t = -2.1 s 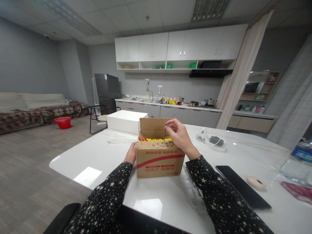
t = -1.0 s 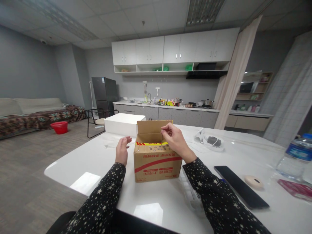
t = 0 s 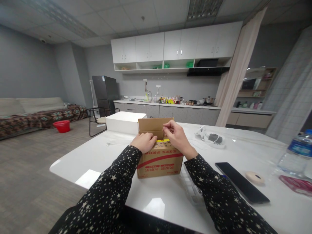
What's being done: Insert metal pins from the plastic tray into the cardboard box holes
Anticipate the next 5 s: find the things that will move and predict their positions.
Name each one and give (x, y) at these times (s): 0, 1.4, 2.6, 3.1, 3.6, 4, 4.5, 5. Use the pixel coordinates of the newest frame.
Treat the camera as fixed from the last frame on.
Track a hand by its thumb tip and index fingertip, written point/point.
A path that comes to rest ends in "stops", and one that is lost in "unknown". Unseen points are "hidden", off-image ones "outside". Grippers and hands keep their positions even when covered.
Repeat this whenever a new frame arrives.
metal pin: (164, 136) (163, 137) (163, 140) (163, 137) (163, 138) (163, 142) hidden hidden
right hand: (164, 128)/(164, 129) (163, 129)/(165, 130) (164, 134)/(163, 134) (171, 135)/(161, 134) (173, 136)/(162, 135) (170, 141)/(161, 142) (174, 124)/(168, 124) (180, 118)/(170, 122)

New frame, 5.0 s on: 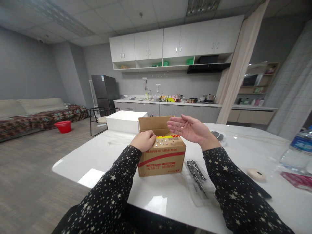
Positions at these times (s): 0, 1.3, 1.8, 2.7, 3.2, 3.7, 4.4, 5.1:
right hand: (181, 116)/(171, 120) (205, 122)/(188, 122) (204, 124)/(185, 128) (195, 162)/(192, 162) (198, 163)/(195, 161) (198, 164)/(194, 162) (197, 164)/(196, 164) (197, 166)/(196, 165)

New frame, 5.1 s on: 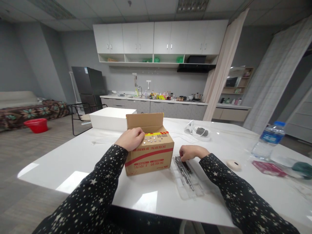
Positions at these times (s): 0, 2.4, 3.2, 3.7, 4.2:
metal pin: (179, 158) (168, 125) (145, 128) stops
left hand: (144, 133)/(143, 138) (120, 143)/(127, 134) (121, 143)/(126, 134) (120, 143)/(126, 134) (125, 131)/(130, 132)
right hand: (184, 162)/(183, 161) (166, 111)/(165, 112) (144, 116)/(143, 118) (146, 116)/(143, 118) (148, 115)/(143, 119)

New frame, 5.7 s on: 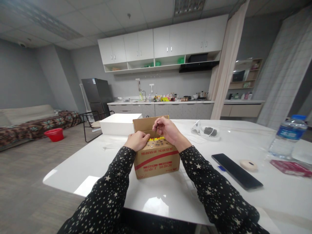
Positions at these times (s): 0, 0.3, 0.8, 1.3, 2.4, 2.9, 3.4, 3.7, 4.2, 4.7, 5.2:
right hand: (158, 122)/(157, 125) (158, 122)/(158, 125) (151, 124)/(150, 130) (155, 120)/(155, 126) (152, 122)/(151, 128) (152, 121)/(151, 126) (148, 123)/(148, 129) (145, 123)/(145, 130) (154, 121)/(152, 127) (151, 123)/(150, 130) (154, 123)/(153, 128)

